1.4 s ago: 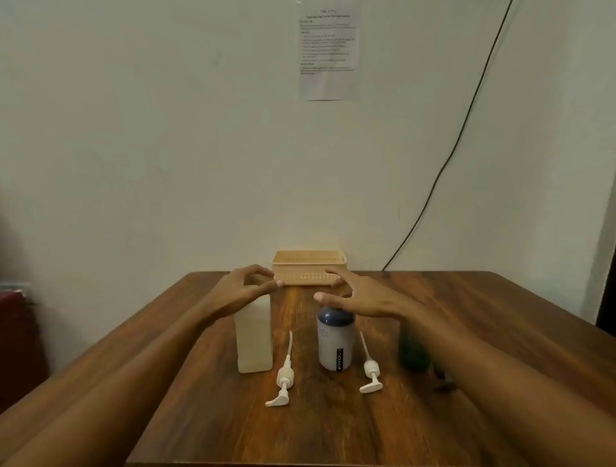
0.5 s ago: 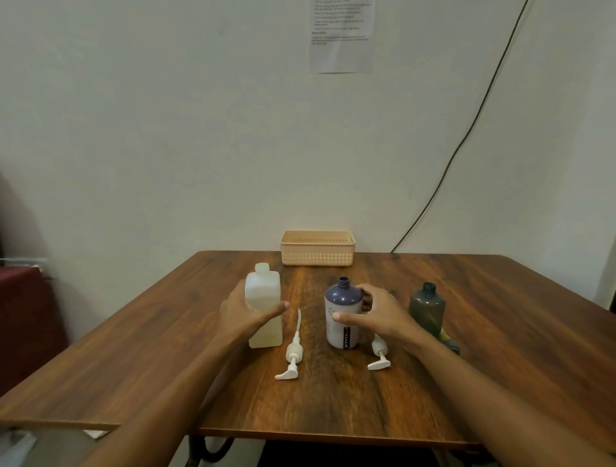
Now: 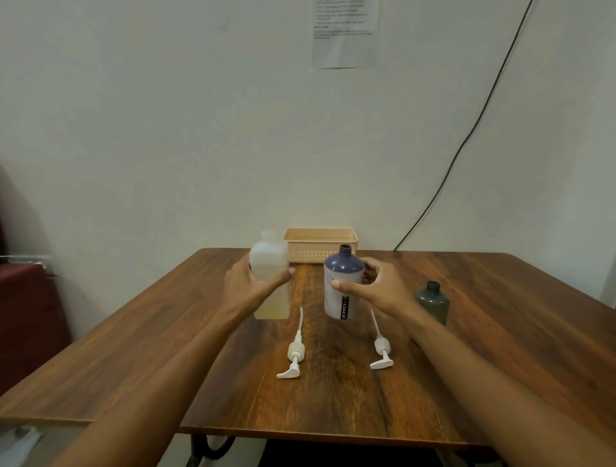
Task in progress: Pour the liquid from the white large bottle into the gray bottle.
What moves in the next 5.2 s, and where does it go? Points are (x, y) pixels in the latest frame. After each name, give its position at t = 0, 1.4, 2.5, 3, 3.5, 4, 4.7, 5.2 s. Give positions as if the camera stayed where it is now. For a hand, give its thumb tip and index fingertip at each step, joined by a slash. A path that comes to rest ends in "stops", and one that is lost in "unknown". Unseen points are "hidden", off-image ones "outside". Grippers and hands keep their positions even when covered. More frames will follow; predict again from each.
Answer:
large white translucent bottle: (270, 277) (280, 259) (276, 269) (273, 268) (271, 264) stops
gray bottle with blue top: (343, 284) (340, 277) (347, 290) (345, 294) (341, 297) stops
left hand: (294, 271)/(267, 250) (300, 261)/(295, 236) (294, 281)/(295, 251) (292, 285)/(295, 253) (289, 284)/(295, 248) stops
right hand: (336, 286)/(346, 263) (334, 276)/(342, 245) (345, 285)/(342, 255) (343, 289)/(340, 257) (340, 294)/(339, 263) (339, 297)/(340, 262) stops

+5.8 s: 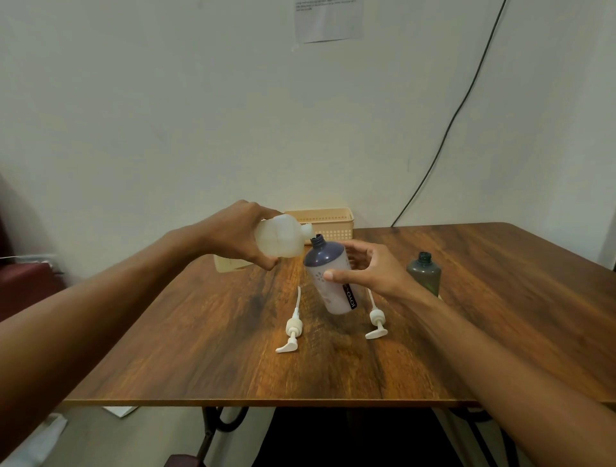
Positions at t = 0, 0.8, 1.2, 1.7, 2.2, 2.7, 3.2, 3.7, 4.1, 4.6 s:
gray bottle with blue top: (331, 275) (333, 274) (334, 275) (334, 275) (333, 275) (333, 276) (333, 275) (332, 276) (331, 274) (331, 261)
right hand: (330, 274)/(331, 242) (333, 273)/(334, 242) (332, 274)/(334, 244) (331, 274)/(334, 242) (332, 274)/(334, 242) (333, 273)/(335, 242) (332, 274)/(333, 242) (331, 274)/(334, 241) (330, 272)/(333, 240) (330, 259)/(336, 230)

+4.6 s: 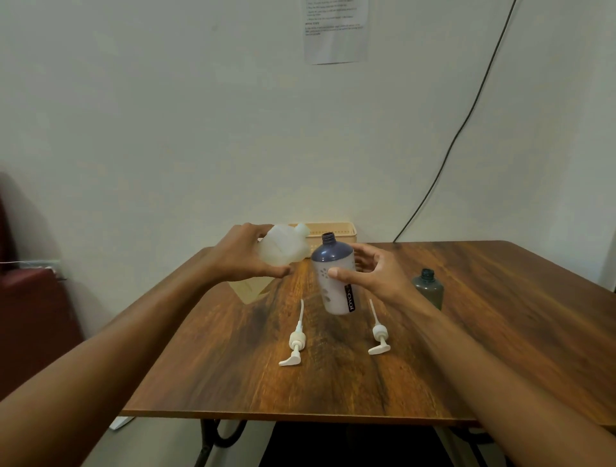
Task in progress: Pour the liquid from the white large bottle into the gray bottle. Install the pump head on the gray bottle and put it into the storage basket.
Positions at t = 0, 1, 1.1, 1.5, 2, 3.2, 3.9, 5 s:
large white translucent bottle: (269, 260) (264, 263) (261, 266) (257, 280) (249, 287) (244, 294) stops
gray bottle with blue top: (336, 275) (344, 264) (344, 264) (345, 265) (345, 266) (344, 267) (345, 262) (331, 271)
left hand: (293, 268)/(290, 235) (284, 260)/(258, 232) (282, 261)/(256, 234) (277, 276)/(250, 251) (269, 282)/(243, 260) (286, 247)/(246, 197) (364, 280)/(334, 225) (348, 277)/(321, 242)
right hand: (336, 273)/(341, 245) (342, 262)/(351, 236) (343, 262)/(352, 235) (343, 263)/(353, 237) (343, 264)/(355, 237) (342, 267)/(353, 238) (342, 261)/(356, 232) (379, 337)/(360, 326)

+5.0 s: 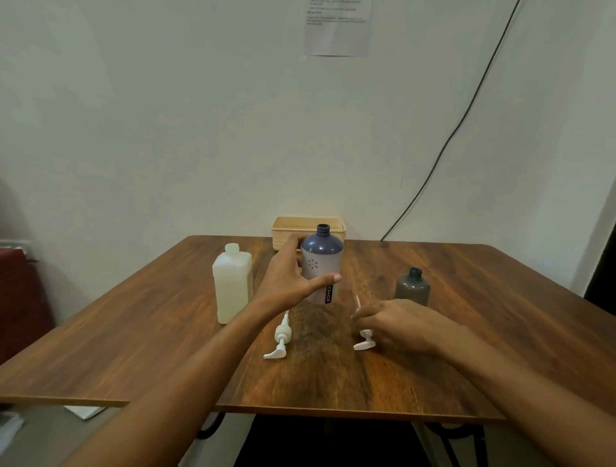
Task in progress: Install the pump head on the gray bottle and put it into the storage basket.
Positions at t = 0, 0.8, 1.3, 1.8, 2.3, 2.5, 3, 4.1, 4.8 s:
gray bottle with blue top: (321, 266) (320, 268) (322, 268) (329, 268) (331, 271) (331, 270) (334, 270) (340, 267) (339, 268)
white pump head with short tube: (366, 331) (390, 200) (383, 161) (360, 192) (344, 217) (341, 223) (340, 226) (347, 226) (347, 225)
left hand: (339, 273)/(313, 235) (337, 276)/(313, 239) (339, 277)/(315, 239) (344, 276)/(320, 237) (347, 279)/(324, 239) (348, 278)/(324, 237) (352, 276)/(328, 236) (358, 274)/(332, 232) (358, 275)/(331, 231)
right hand: (365, 333)/(347, 322) (387, 210)/(386, 185) (383, 166)/(384, 149) (360, 197)/(358, 179) (343, 221)/(340, 204) (342, 229)/(337, 213) (339, 230)/(334, 220) (344, 220)/(337, 221) (336, 230)/(340, 223)

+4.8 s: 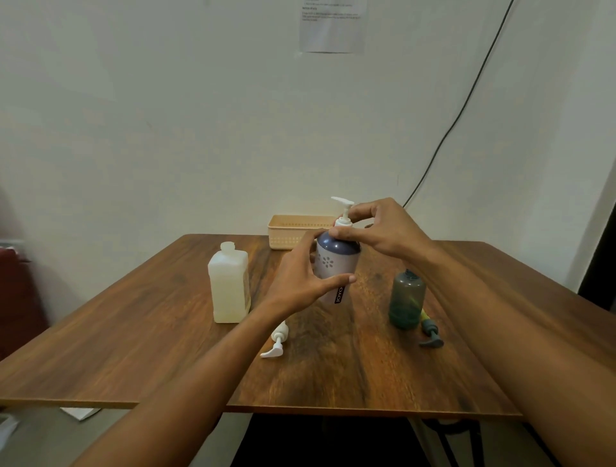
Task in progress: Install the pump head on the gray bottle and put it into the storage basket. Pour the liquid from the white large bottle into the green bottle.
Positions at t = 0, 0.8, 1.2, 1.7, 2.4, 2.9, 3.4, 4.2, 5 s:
gray bottle with blue top: (336, 266) (319, 231) (307, 193) (290, 185) (281, 203) (279, 213) (284, 214) stops
white pump head with short tube: (344, 222) (325, 196) (312, 165) (292, 166) (283, 189) (280, 201) stops
left hand: (354, 273)/(327, 229) (337, 241)/(311, 208) (324, 208)/(302, 179) (303, 199)/(287, 181) (270, 210)/(276, 203) (275, 216)/(276, 213) (272, 213)/(266, 202) (296, 184)/(297, 173) (255, 226)/(240, 203)
right hand: (333, 228)/(337, 220) (319, 213)/(323, 200) (307, 189)/(313, 175) (287, 185)/(296, 173) (277, 203)/(288, 193) (275, 217)/(285, 206) (282, 212)/(296, 200) (358, 197)/(356, 189) (410, 254)/(407, 237)

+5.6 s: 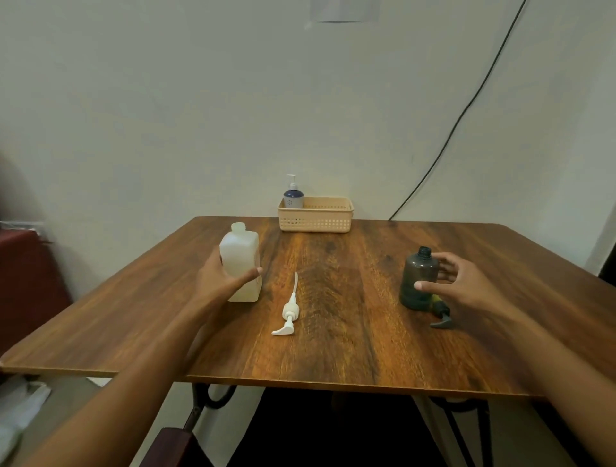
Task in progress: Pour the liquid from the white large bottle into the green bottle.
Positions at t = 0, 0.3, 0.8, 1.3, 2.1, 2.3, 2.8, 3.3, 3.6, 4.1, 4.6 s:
large white translucent bottle: (241, 264) (244, 258) (293, 228) (299, 225) (295, 221) (295, 223) (292, 223) (292, 219) stops
dark green bottle: (419, 280) (413, 279) (379, 233) (363, 230) (355, 241) (354, 245) (351, 250) (351, 253) stops
left hand: (261, 268)/(233, 242) (261, 262)/(236, 236) (310, 233)/(292, 209) (319, 227)/(294, 194) (308, 235)/(305, 191) (307, 239)/(307, 193) (301, 244)/(305, 194) stops
right hand: (416, 289)/(422, 259) (409, 286)/(416, 259) (376, 236)/(384, 211) (360, 230)/(368, 202) (352, 242)/(358, 214) (351, 244)/(356, 215) (348, 249)/(354, 220) (347, 251)/(353, 222) stops

